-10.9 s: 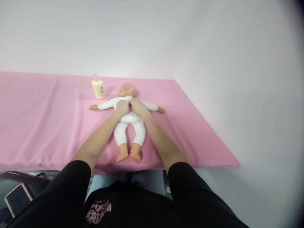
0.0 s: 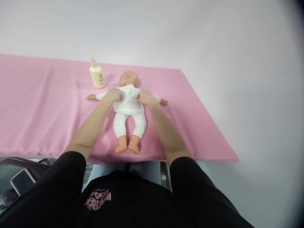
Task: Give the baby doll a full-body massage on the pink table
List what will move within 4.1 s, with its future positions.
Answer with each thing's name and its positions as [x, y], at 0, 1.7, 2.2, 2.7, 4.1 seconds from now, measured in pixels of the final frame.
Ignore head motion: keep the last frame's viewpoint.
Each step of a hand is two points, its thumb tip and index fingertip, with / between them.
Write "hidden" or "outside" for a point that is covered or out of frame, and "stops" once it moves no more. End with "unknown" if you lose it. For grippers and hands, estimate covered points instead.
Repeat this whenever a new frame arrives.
left hand: [121, 100]/[120, 98] [131, 95]/[131, 89] unknown

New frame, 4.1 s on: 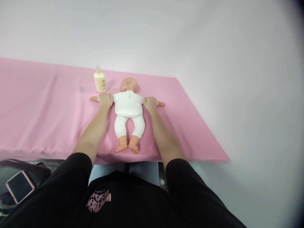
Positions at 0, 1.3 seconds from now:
left hand: [110, 95]/[109, 97] [118, 95]/[121, 95]
right hand: [146, 98]/[145, 99] [137, 98]/[135, 95]

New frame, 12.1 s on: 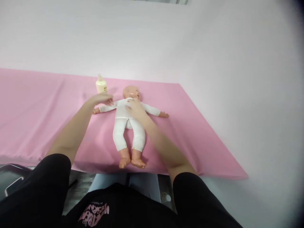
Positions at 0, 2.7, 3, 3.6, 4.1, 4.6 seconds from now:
left hand: [115, 98]/[114, 102] [128, 91]/[127, 87] [129, 91]/[131, 88] [129, 92]/[130, 88] [129, 92]/[128, 87] [128, 92]/[125, 87]
right hand: [128, 107]/[128, 103] [132, 91]/[135, 87] [131, 92]/[131, 87] [131, 91]/[130, 87] [132, 91]/[134, 87] [131, 92]/[136, 89]

